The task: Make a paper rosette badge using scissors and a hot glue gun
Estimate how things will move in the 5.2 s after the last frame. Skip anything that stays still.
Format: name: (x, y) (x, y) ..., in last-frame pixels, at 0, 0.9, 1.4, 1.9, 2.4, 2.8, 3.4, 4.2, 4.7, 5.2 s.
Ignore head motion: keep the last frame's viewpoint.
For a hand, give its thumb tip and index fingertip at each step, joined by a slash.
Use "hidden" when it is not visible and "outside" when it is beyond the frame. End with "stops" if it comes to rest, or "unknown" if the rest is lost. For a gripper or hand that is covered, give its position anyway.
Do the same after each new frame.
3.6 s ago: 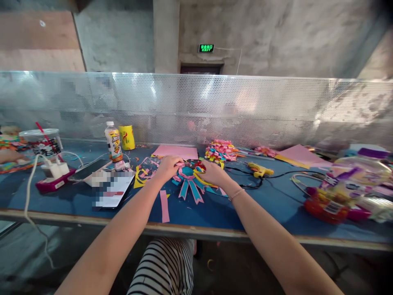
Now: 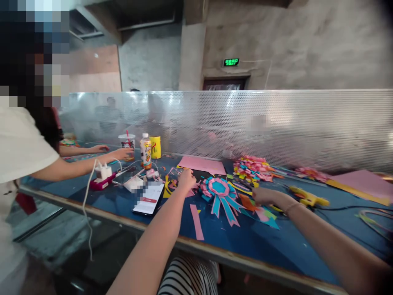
yellow and red scissors: (244, 189) (244, 187) (272, 201) stops
small green paper piece: hidden hidden hidden (242, 181) (218, 178) (222, 174) (214, 178) stops
orange paper piece: (247, 202) (247, 202) (231, 201) (215, 199) (199, 197) (196, 194) (201, 196) stops
left hand: (192, 177)/(192, 172) (190, 177)/(191, 173) (190, 177)/(191, 173) (193, 177)/(195, 174) (208, 183)/(207, 179) (192, 187)/(199, 182) (214, 178)/(212, 179) (213, 175)/(212, 177) (215, 178)/(211, 178) (211, 174)/(211, 175)

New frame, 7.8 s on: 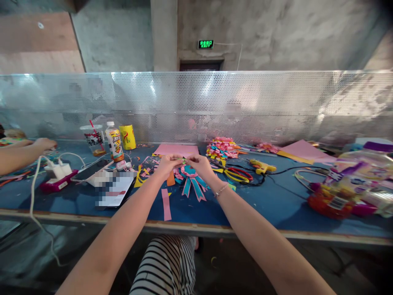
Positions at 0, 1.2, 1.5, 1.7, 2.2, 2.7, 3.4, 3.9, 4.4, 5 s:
yellow and red scissors: (233, 173) (233, 173) (233, 173) (233, 173) (233, 173) (233, 173) (233, 173) (227, 173) (203, 159) (194, 166)
small green paper piece: (184, 161) (184, 161) (184, 161) (185, 161) (185, 161) (185, 162) (182, 158) (174, 155) stops
left hand: (185, 161)/(182, 158) (186, 161)/(183, 159) (186, 162)/(183, 158) (186, 162)/(183, 159) (185, 161)/(183, 159) (185, 160)/(183, 161) (181, 158)/(178, 157) (176, 157)/(175, 153) (174, 155)/(172, 153) (178, 153)/(176, 153)
right hand: (185, 160)/(186, 161) (186, 160)/(186, 163) (187, 160)/(186, 164) (187, 160)/(186, 164) (187, 161)/(186, 164) (186, 161)/(188, 163) (205, 156)/(200, 153) (228, 176)/(229, 175) (201, 160)/(203, 159) (190, 167)/(192, 169)

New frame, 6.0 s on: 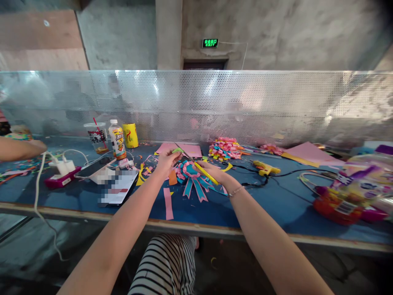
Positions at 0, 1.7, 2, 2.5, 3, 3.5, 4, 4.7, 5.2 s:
yellow and red scissors: (197, 166) (215, 159) (207, 158) (198, 162) stops
right hand: (192, 166)/(194, 170) (210, 158)/(217, 160) (201, 158)/(208, 161) (192, 163)/(197, 166) (191, 165)/(193, 172) (191, 165)/(193, 172) (190, 167)/(195, 173) (191, 167)/(198, 175) (192, 164)/(199, 172)

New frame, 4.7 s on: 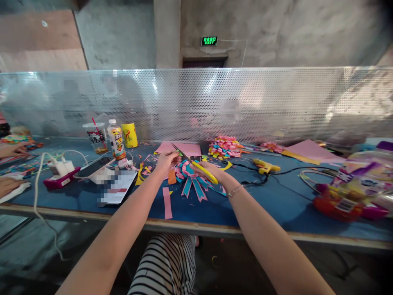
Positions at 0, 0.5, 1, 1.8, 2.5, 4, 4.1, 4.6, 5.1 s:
yellow and red scissors: (195, 164) (196, 161) (211, 163) (229, 172) stops
small green paper piece: (179, 153) (180, 156) (180, 157) (189, 157) (189, 158) (186, 156) (187, 156) (189, 157) (191, 155)
left hand: (180, 153)/(179, 154) (179, 152)/(179, 153) (180, 154)/(181, 154) (188, 156)/(190, 157) (188, 158)/(188, 159) (189, 158)/(187, 157) (189, 159)/(188, 156) (191, 159)/(191, 157) (192, 158)/(192, 155)
right hand: (190, 166)/(197, 174) (191, 163)/(198, 171) (210, 160)/(211, 161) (188, 159)/(193, 160) (190, 159)/(192, 160) (189, 159)/(189, 159) (190, 159)/(189, 159) (191, 156)/(191, 158) (192, 156)/(195, 156)

